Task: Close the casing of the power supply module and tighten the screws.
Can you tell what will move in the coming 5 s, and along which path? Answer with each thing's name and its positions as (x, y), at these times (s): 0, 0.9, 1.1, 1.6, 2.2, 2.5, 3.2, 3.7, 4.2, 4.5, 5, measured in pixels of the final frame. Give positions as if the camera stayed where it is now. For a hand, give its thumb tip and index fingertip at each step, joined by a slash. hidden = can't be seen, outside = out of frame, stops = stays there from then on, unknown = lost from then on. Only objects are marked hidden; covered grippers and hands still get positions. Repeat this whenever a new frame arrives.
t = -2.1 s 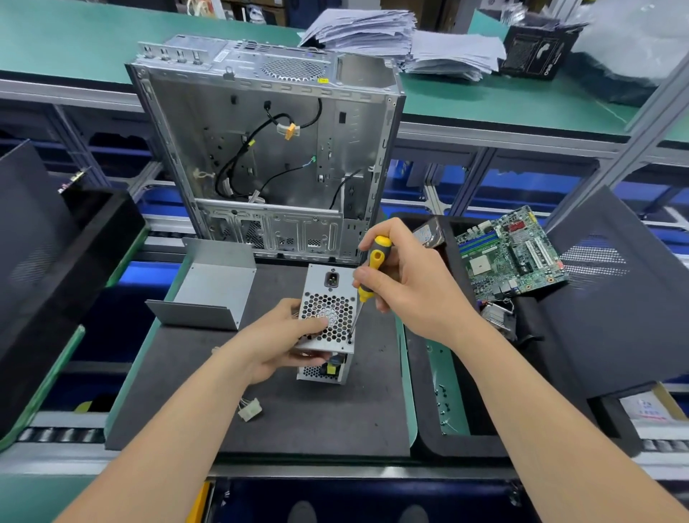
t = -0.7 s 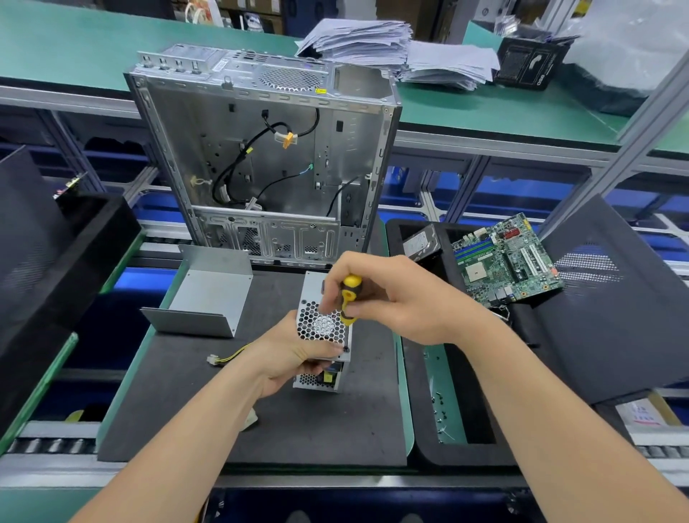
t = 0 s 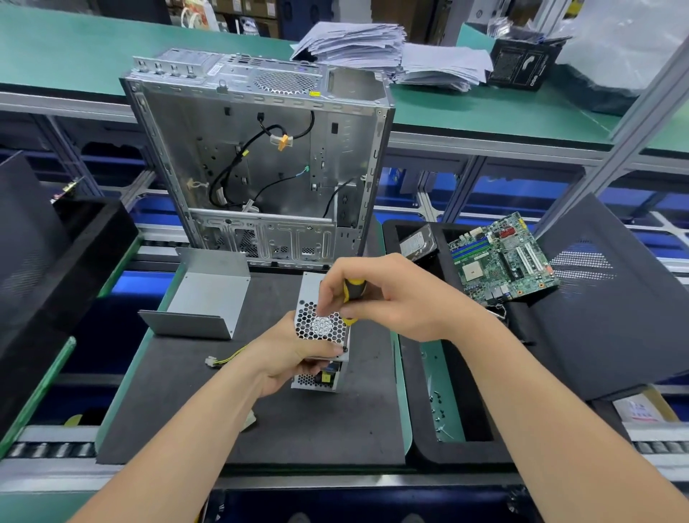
right hand: (347, 307)/(330, 303) (340, 308)/(340, 292) (346, 309)/(339, 294) (360, 309)/(340, 301) (326, 295)/(335, 284) (337, 308)/(336, 295) (333, 315)/(314, 278) (354, 304)/(311, 284) (332, 289)/(331, 272) (347, 314)/(315, 294) (345, 294)/(319, 256)

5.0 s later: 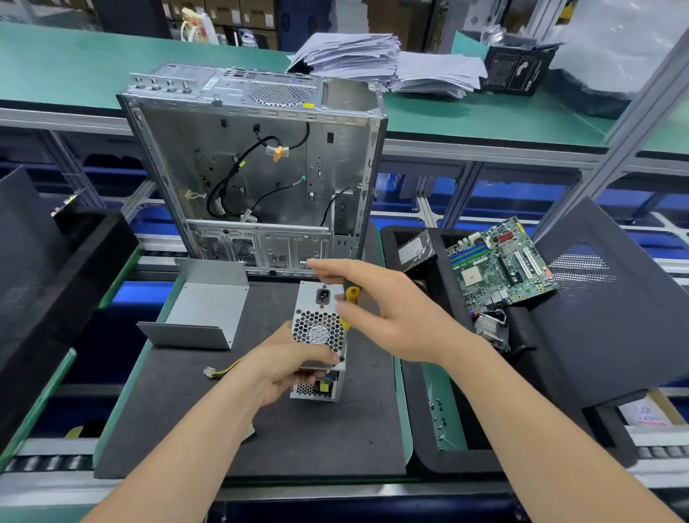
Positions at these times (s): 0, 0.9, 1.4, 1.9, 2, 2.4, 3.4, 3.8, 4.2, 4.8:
power supply module with wires: (319, 340) (319, 340) (319, 340) (318, 339) (319, 339) (319, 341) (348, 353) (356, 370) (349, 365) (323, 364)
yellow and black screwdriver: (348, 313) (347, 318) (341, 312) (355, 312) (353, 312) (376, 283) (417, 335) (424, 359) (418, 368) (419, 396)
left hand: (339, 364)/(329, 337) (340, 364)/(325, 335) (340, 364)/(328, 335) (338, 363)/(327, 332) (330, 358)/(325, 333) (341, 356)/(307, 325) (376, 372)/(358, 329) (310, 344)/(286, 330) (309, 294)/(312, 296) (303, 279)/(301, 286)
right hand: (340, 303)/(313, 266) (345, 319)/(313, 307) (335, 312)/(305, 275) (323, 309)/(336, 297) (339, 316)/(327, 305) (362, 274)/(361, 260) (368, 293)/(379, 311) (393, 331)/(394, 337) (392, 333)/(391, 341) (366, 348)/(379, 368)

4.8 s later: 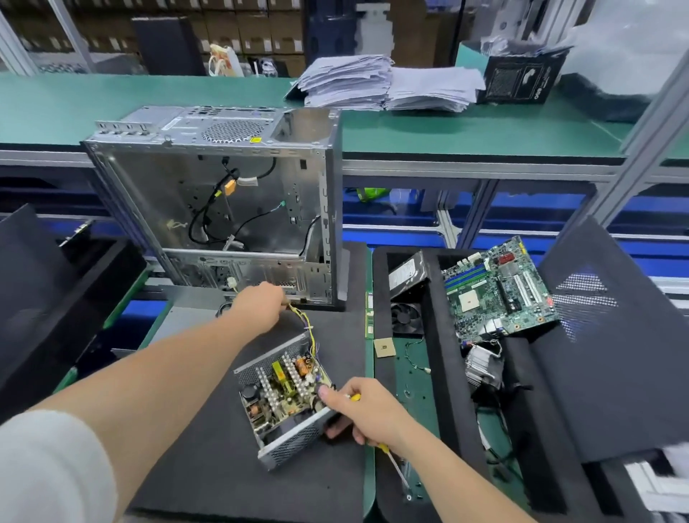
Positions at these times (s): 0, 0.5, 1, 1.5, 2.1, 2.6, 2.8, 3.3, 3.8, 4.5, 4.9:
power supply module with wires: (286, 397) (279, 402) (269, 391) stops
yellow and black screwdriver: (379, 440) (358, 445) (361, 424) (337, 372) (342, 326) (331, 374) (331, 390) (339, 377) stops
left hand: (276, 306)/(276, 312) (303, 326)/(307, 333) (305, 326)/(310, 342) (242, 312)/(256, 313) (229, 319)/(237, 322) (298, 311)/(308, 317) (330, 325)/(338, 334) (387, 363)/(400, 356) (373, 370)/(386, 361) (373, 360)/(383, 357) (373, 362)/(383, 357)
right hand: (317, 386)/(340, 405) (306, 387)/(337, 406) (322, 367)/(324, 387) (304, 345)/(310, 348) (346, 309)/(344, 314) (333, 386)/(330, 378) (335, 388)/(332, 378) (471, 385)/(458, 378) (419, 410)/(413, 407) (422, 421)/(416, 419) (412, 429)/(408, 431)

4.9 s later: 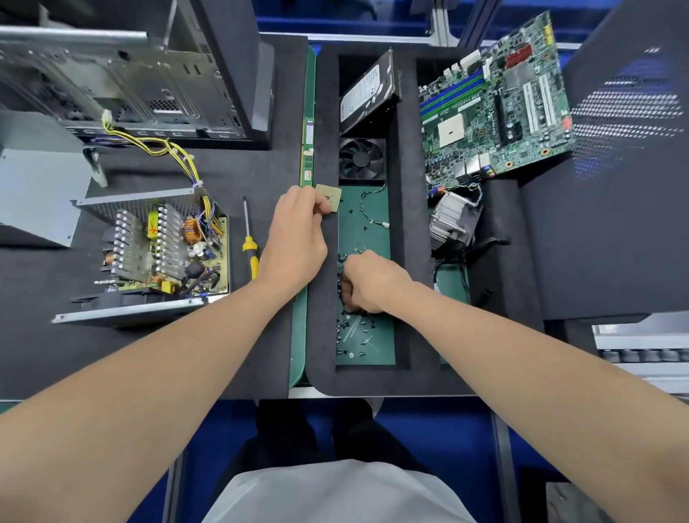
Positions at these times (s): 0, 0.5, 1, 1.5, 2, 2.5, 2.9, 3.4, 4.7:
yellow and black screwdriver: (250, 244) (250, 244) (250, 244) (250, 244) (250, 244) (172, 171) (43, 236) (39, 225) (14, 170)
small screw: hidden hidden (350, 214) (294, 188) (210, 192) (118, 196) (38, 200) (4, 201) (33, 231)
left hand: (309, 219)/(322, 213) (309, 219)/(323, 214) (333, 220)/(342, 214) (282, 188)/(287, 193) (95, 184)/(111, 192) (63, 195)/(65, 196) (25, 189)/(34, 187) (22, 199)/(29, 199) (52, 240)/(59, 232)
right hand: (360, 292)/(356, 294) (353, 297)/(364, 293) (353, 220)/(354, 234) (293, 196)/(291, 201) (225, 249)/(258, 256) (184, 191)/(187, 190) (68, 245)/(75, 240) (61, 235)/(68, 228) (14, 150)/(38, 164)

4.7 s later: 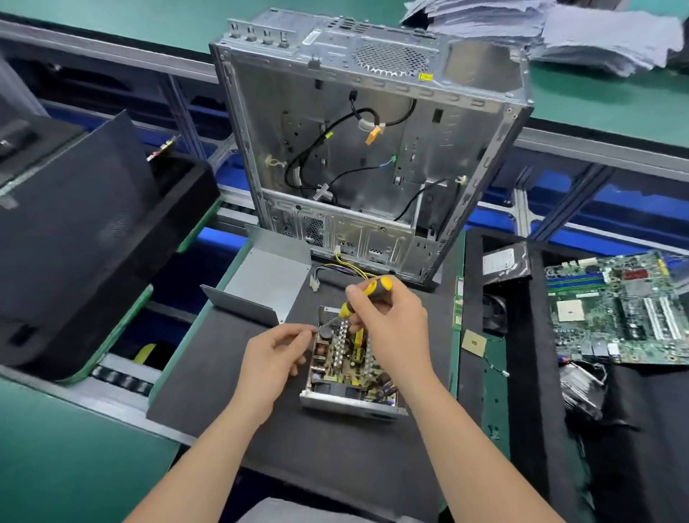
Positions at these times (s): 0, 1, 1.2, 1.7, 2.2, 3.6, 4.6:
yellow and black screwdriver: (355, 303) (337, 315) (325, 321) (318, 326) (316, 322) (321, 327) (320, 329)
left hand: (305, 332)/(314, 329) (309, 361)/(309, 350) (320, 360)/(324, 334) (322, 358)/(323, 345) (327, 353)/(325, 344) (314, 355)/(328, 344) (314, 354)/(327, 345)
right hand: (353, 290)/(357, 298) (342, 310)/(350, 317) (326, 318)/(333, 321) (321, 324)/(328, 325) (314, 332)/(325, 323) (324, 322)/(338, 322) (323, 329)/(336, 330)

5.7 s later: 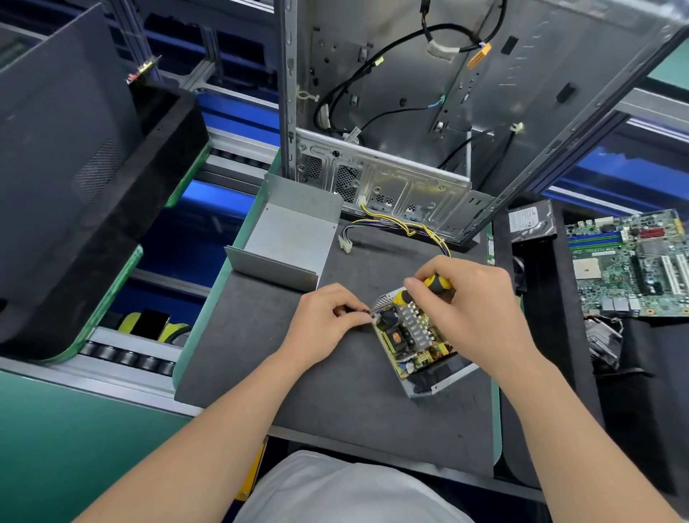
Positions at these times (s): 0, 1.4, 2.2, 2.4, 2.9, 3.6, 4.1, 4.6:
yellow and black screwdriver: (412, 293) (423, 299) (425, 305) (424, 304) (405, 299) stops
left hand: (369, 317)/(369, 312) (369, 317)/(371, 312) (379, 329)/(378, 313) (378, 328)/(373, 314) (363, 325)/(370, 310) (383, 331)/(378, 307) (401, 325)/(378, 307) (399, 323)/(376, 313)
right hand: (411, 280)/(419, 289) (426, 294)/(428, 296) (422, 291)/(429, 299) (423, 290)/(431, 299) (396, 290)/(404, 291) stops

